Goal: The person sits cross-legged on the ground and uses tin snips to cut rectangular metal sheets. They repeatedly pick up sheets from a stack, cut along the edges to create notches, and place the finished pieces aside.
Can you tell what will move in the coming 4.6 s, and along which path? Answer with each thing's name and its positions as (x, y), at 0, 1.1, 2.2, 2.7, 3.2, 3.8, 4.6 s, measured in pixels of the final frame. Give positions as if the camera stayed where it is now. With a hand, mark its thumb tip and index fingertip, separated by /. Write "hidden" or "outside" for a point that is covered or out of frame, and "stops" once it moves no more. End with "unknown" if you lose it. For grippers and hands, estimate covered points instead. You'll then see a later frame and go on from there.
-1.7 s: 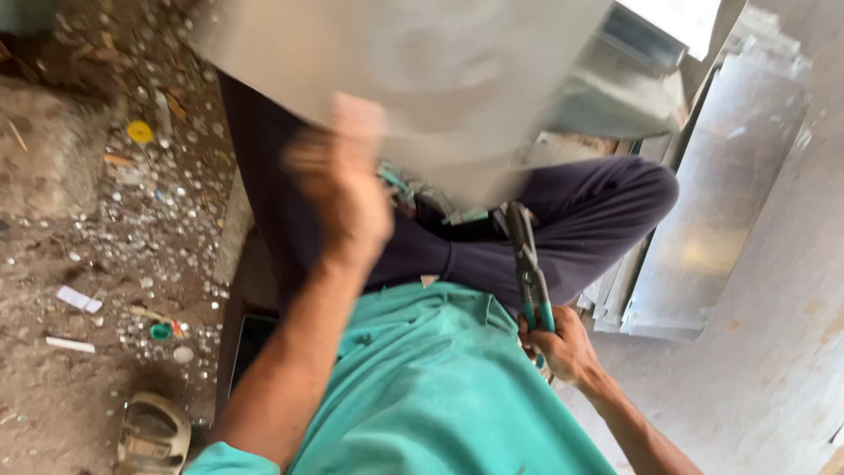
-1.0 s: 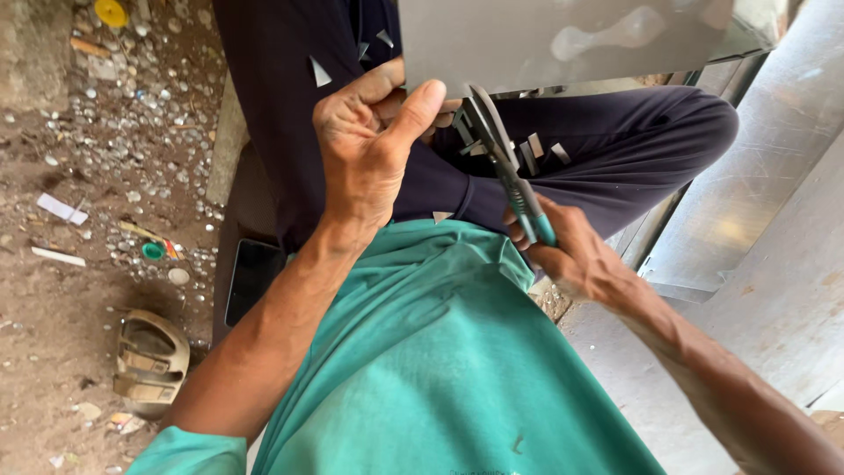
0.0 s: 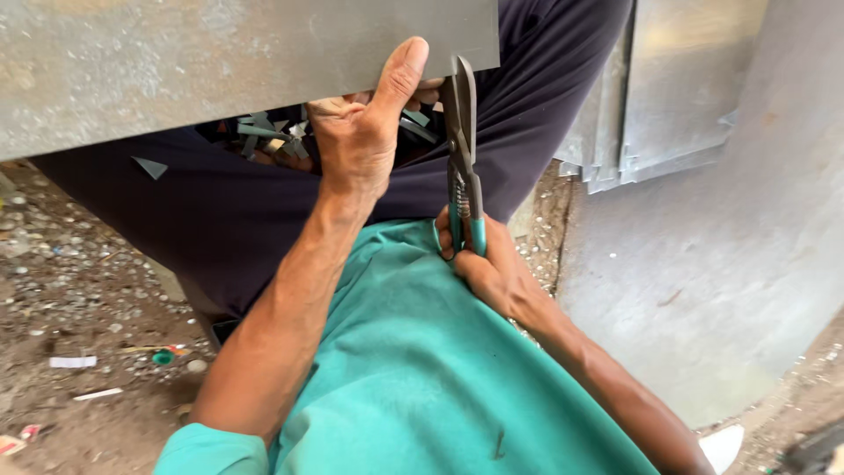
teal-handled tin snips: (463, 165) (377, 176) (391, 169) (460, 143) (455, 135) (473, 174) (451, 162)
rectangular metal sheet with mottled stains: (237, 59) (215, 64) (220, 57) outside (200, 11) outside outside
left hand: (414, 62)/(406, 55) (230, 173)/(198, 131) (239, 141)/(210, 133) (400, 46)/(398, 38) (429, 54)/(421, 39) (407, 124)/(396, 116) unknown
right hand: (466, 261)/(443, 231) (452, 266)/(392, 223) (461, 248)/(451, 241) (454, 247)/(429, 198) (440, 233)/(429, 210) (489, 238)/(484, 229) (454, 242)/(439, 233)

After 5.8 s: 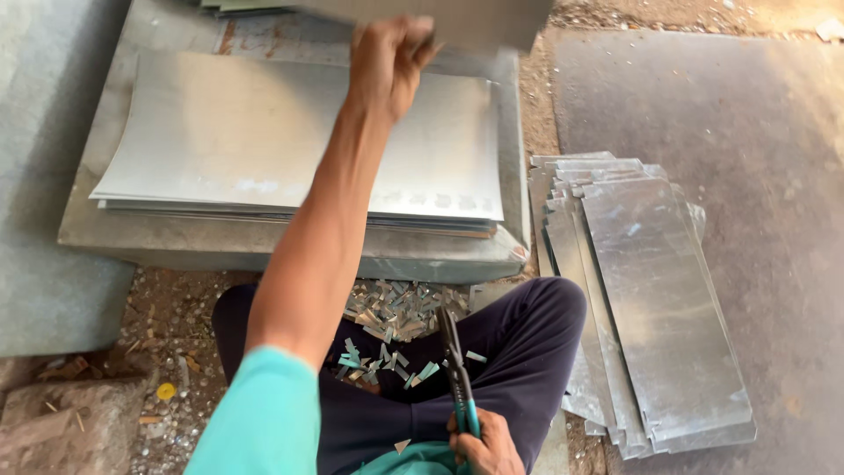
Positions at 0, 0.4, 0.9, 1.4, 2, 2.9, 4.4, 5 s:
teal-handled tin snips: (458, 376) (456, 371) (466, 367) (450, 360) (453, 342) (529, 389) (530, 360) (498, 356)
rectangular metal sheet with a row of white marks: (301, 135) (301, 135) (310, 182) (417, 205) (425, 240) (412, 287) (409, 292) (386, 263)
left hand: (431, 11)/(423, 22) (282, 102)/(239, 65) (184, 198)/(186, 210) (361, 294)/(364, 288) (370, 295)/(368, 280) (484, 310)/(486, 306) (501, 318)/(502, 316) (411, 291)/(402, 292)
right hand: (463, 437)/(453, 430) (469, 432)/(460, 424) (482, 424)/(476, 421) (478, 423)/(456, 400) (468, 400)/(460, 391) (515, 463)/(498, 420) (514, 412)/(508, 414) (547, 413)/(547, 410)

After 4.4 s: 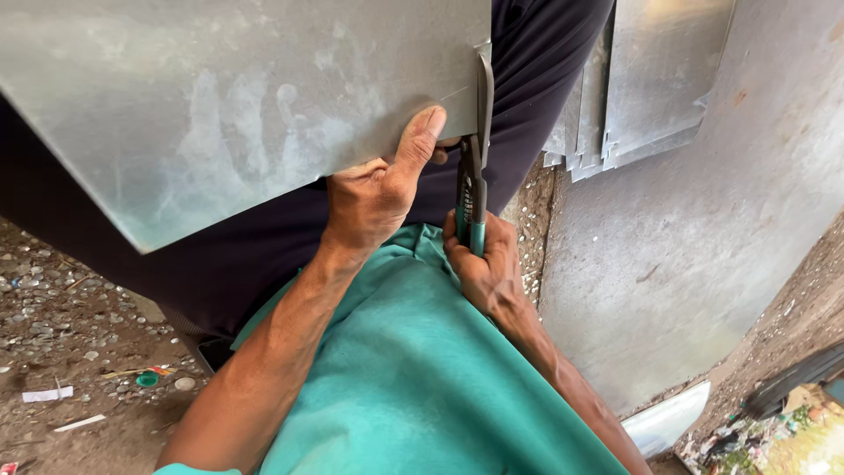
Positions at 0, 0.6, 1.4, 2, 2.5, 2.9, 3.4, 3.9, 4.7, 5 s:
teal-handled tin snips: (473, 165) (428, 166) (349, 168) (365, 171) (348, 195) (384, 210) (395, 215) (477, 165) (415, 174) (417, 162)
rectangular metal sheet with a row of white marks: (251, 92) (153, 72) (179, 58) (195, 70) (219, 89) (196, 77) outside outside (140, 133) (148, 131)
left hand: (434, 131)/(433, 119) (243, 154)/(224, 151) (160, 210)/(84, 155) (177, 200)/(100, 158) (200, 193)/(164, 151) (210, 216)/(173, 171) (213, 182)/(212, 154) (211, 184)/(209, 127) (319, 142)/(343, 130) (326, 139)/(339, 144)
right hand: (457, 240)/(449, 243) (498, 236)/(498, 233) (426, 259)/(394, 215) (427, 259)/(397, 222) (392, 281)/(373, 255) (424, 286)/(415, 279) (432, 287)/(430, 284) (479, 252)/(461, 241) (437, 269)/(408, 229) (440, 251)/(425, 239)

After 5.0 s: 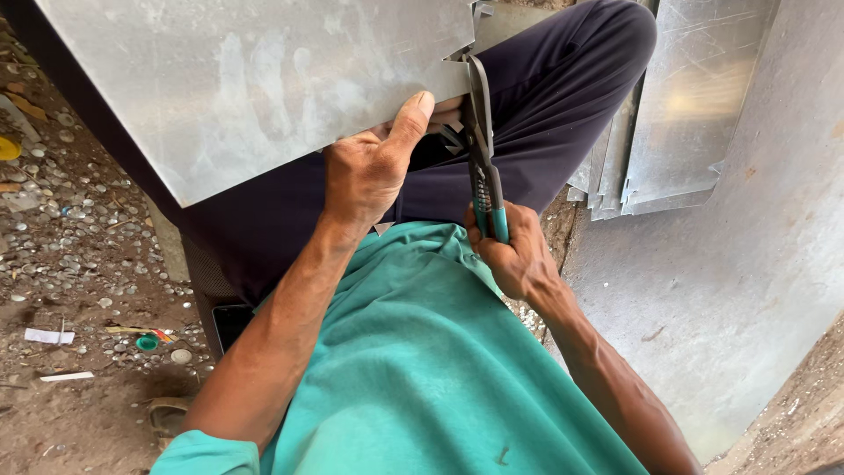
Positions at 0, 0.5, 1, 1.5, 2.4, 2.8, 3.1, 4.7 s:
teal-handled tin snips: (483, 158) (468, 178) (463, 198) (335, 204) (436, 182) (422, 158) (369, 114) (484, 141)
rectangular metal sheet with a row of white marks: (257, 73) (261, 86) (276, 62) (327, 43) outside outside outside outside
left hand: (426, 110)/(430, 120) (424, 109)/(423, 105) (221, 131)/(225, 124) (213, 171)/(195, 152) outside outside outside outside
right hand: (489, 247)/(474, 234) (473, 261)/(456, 237) (477, 279)/(460, 254) (398, 283)/(362, 251) (463, 248)/(461, 248) (462, 223)/(456, 225) (450, 197)/(413, 169) (499, 216)/(489, 222)

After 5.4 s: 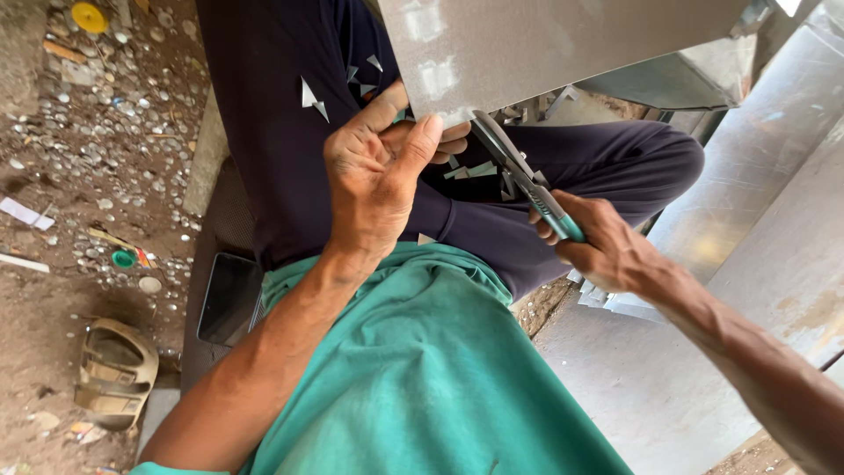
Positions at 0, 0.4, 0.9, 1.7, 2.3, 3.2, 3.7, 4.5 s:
teal-handled tin snips: (527, 181) (535, 171) (559, 228) (551, 228) (549, 247) (481, 224) (484, 211) (527, 245)
rectangular metal sheet with a row of white marks: (554, 46) (556, 54) (513, 19) (528, 62) (577, 60) (492, 74) (488, 76) (525, 53)
left hand: (441, 121)/(438, 75) (439, 107)/(436, 100) (594, 110)/(585, 121) (609, 154)/(604, 146) (660, 137)/(643, 134) (433, 157)/(413, 83) (438, 157)/(411, 73) (508, 146)/(484, 130)
right hand: (566, 250)/(538, 225) (582, 225)/(565, 219) (536, 304)/(518, 262) (522, 300)/(509, 267) (510, 321)/(502, 303) (523, 300)/(476, 240) (522, 285)/(496, 266) (520, 315)/(505, 295)

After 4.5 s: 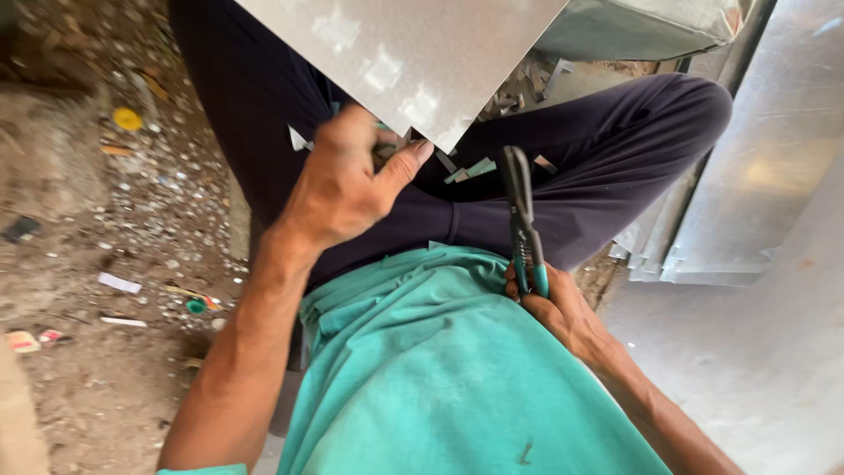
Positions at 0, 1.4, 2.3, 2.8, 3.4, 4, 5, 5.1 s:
teal-handled tin snips: (524, 227) (545, 201) (537, 224) (541, 213) (525, 220) (511, 195) stops
rectangular metal sheet with a row of white marks: (415, 53) (426, 6) outside outside hidden hidden hidden hidden
left hand: (428, 145)/(407, 135) (581, 142)/(572, 130) (591, 154)/(575, 135) (587, 165)/(575, 145) unknown
right hand: (528, 301)/(513, 282) (514, 264)/(509, 263) (522, 281)/(516, 274) (524, 276)/(514, 270) (519, 273)/(504, 265) (506, 258)/(489, 250) stops

